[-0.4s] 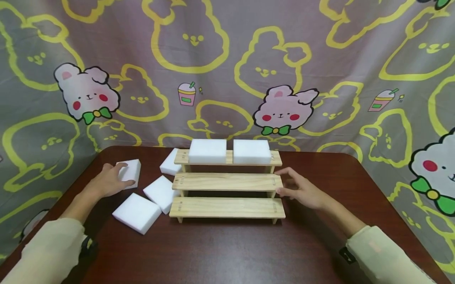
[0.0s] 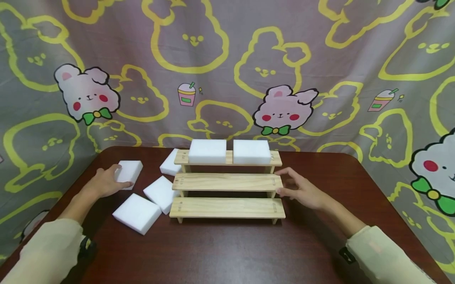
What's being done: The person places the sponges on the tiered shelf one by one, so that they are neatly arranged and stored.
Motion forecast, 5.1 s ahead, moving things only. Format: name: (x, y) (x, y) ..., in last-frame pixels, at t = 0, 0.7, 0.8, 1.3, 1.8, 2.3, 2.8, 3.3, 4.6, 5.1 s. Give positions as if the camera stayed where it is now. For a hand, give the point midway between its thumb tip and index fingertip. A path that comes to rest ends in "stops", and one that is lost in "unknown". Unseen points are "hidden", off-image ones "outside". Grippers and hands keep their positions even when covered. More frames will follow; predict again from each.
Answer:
white foam sponge: (129, 174) (129, 167) (130, 167) (138, 163) (144, 165) (147, 170) (145, 171) (148, 173) (183, 182) (195, 179)
left hand: (121, 176) (120, 171) (121, 170) (126, 167) (132, 167) (135, 173) (132, 174) (135, 177) (171, 185) (182, 184)

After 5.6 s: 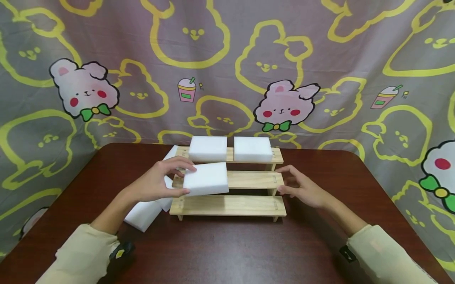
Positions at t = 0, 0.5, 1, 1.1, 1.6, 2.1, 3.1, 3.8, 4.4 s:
white foam sponge: (206, 179) (217, 181) (226, 181) (228, 181) (235, 182) (243, 182) (252, 180) stops
left hand: (192, 182) (203, 184) (212, 184) (214, 185) (222, 186) (229, 186) (240, 184) stops

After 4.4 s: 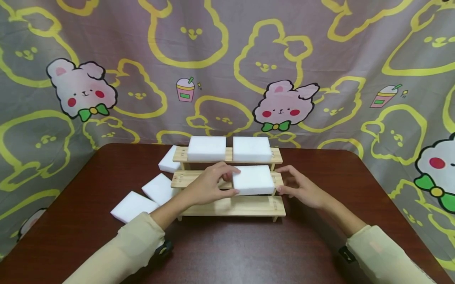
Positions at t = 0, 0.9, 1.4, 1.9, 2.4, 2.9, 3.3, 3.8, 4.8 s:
left hand: (240, 183) (239, 179) (239, 178) (239, 178) (239, 177) (229, 178) (214, 180) (192, 180) (159, 165)

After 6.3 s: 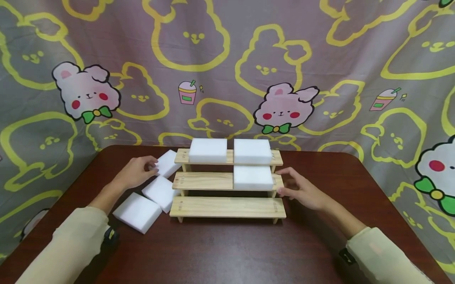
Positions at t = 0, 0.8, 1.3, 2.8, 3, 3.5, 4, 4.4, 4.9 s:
white foam sponge: (167, 164) (161, 165) (159, 165) (156, 157) (156, 155) (158, 151) (152, 149) (149, 152) (150, 154)
left hand: (157, 167) (156, 170) (153, 169) (146, 159) (146, 157) (144, 152) (137, 151) (133, 153) (132, 157)

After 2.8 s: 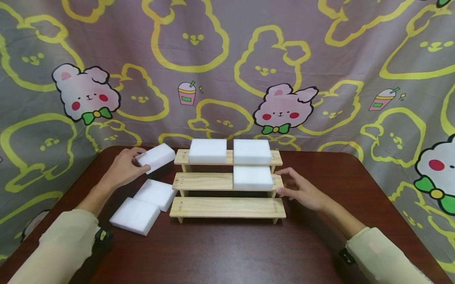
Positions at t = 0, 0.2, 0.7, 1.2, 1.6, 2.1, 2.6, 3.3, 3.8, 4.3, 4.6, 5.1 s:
white foam sponge: (156, 158) (156, 155) (158, 151) (152, 150) (149, 152) (150, 155) (150, 154) (153, 159) (160, 167) (169, 175) (181, 181) (195, 183)
left hand: (146, 160) (145, 158) (144, 153) (137, 152) (133, 154) (132, 157) (132, 158) (135, 162) (142, 169) (152, 175) (162, 182) (177, 186)

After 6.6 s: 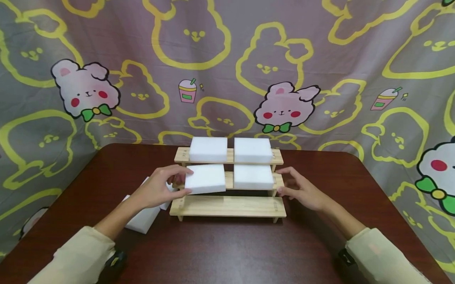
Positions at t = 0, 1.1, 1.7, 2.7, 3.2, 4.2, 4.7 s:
white foam sponge: (166, 192) (166, 192) (166, 192) (159, 192) (156, 183) (151, 184) (149, 180)
left hand: (191, 184) (192, 180) (177, 175) (155, 187) (153, 181) (143, 185) (141, 181)

